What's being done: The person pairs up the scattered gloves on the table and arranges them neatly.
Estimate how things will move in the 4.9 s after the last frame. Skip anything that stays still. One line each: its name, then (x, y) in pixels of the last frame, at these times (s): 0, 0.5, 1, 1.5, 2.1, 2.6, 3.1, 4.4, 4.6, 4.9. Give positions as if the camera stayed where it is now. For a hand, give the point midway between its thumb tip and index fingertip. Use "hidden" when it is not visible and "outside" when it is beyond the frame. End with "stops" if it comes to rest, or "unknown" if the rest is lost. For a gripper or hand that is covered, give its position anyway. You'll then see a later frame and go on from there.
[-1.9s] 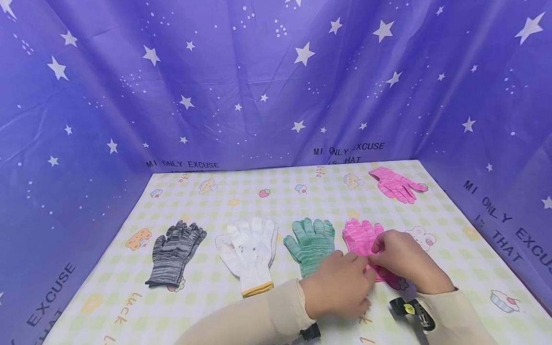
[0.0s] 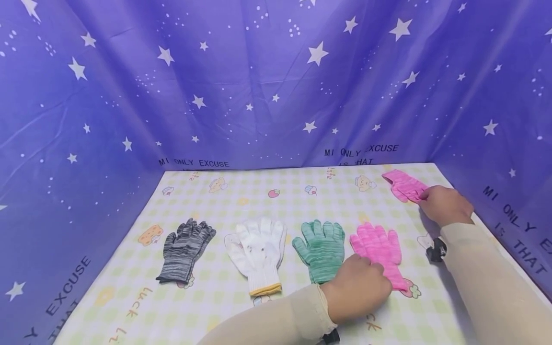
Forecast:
pink knit glove: (406, 187) (410, 190) (413, 188) (415, 191) (419, 193) (423, 195) (430, 200) (436, 218) (437, 222) (435, 225)
left hand: (384, 294) (388, 294) (387, 295) (384, 298) (379, 307) (382, 307) stops
right hand: (432, 202) (442, 197) (445, 190) (445, 187) (448, 185) (450, 185) (456, 189) (461, 202) stops

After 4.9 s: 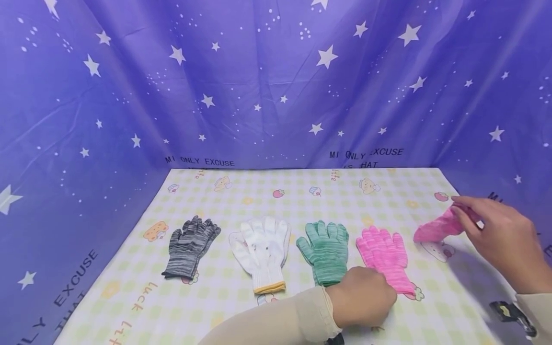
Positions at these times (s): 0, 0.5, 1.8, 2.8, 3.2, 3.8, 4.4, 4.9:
pink knit glove: (441, 228) (437, 234) (423, 252) (415, 267) (412, 268) (403, 266) (395, 262) (391, 259)
left hand: (388, 310) (388, 311) (389, 314) (390, 326) (388, 328) (390, 328) (400, 324) (402, 316)
right hand: (463, 207) (463, 209) (442, 226) (429, 237) (425, 239) (410, 240) (397, 233) (390, 231)

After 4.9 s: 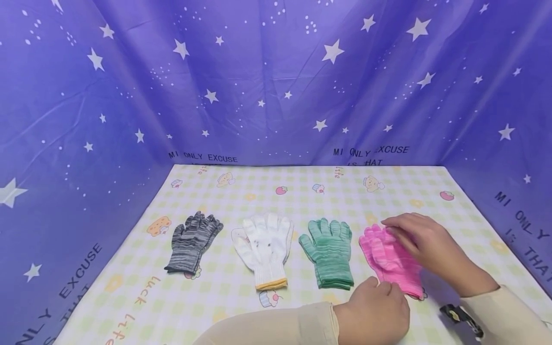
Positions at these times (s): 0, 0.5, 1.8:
right hand: (394, 230) (384, 227) (383, 247)

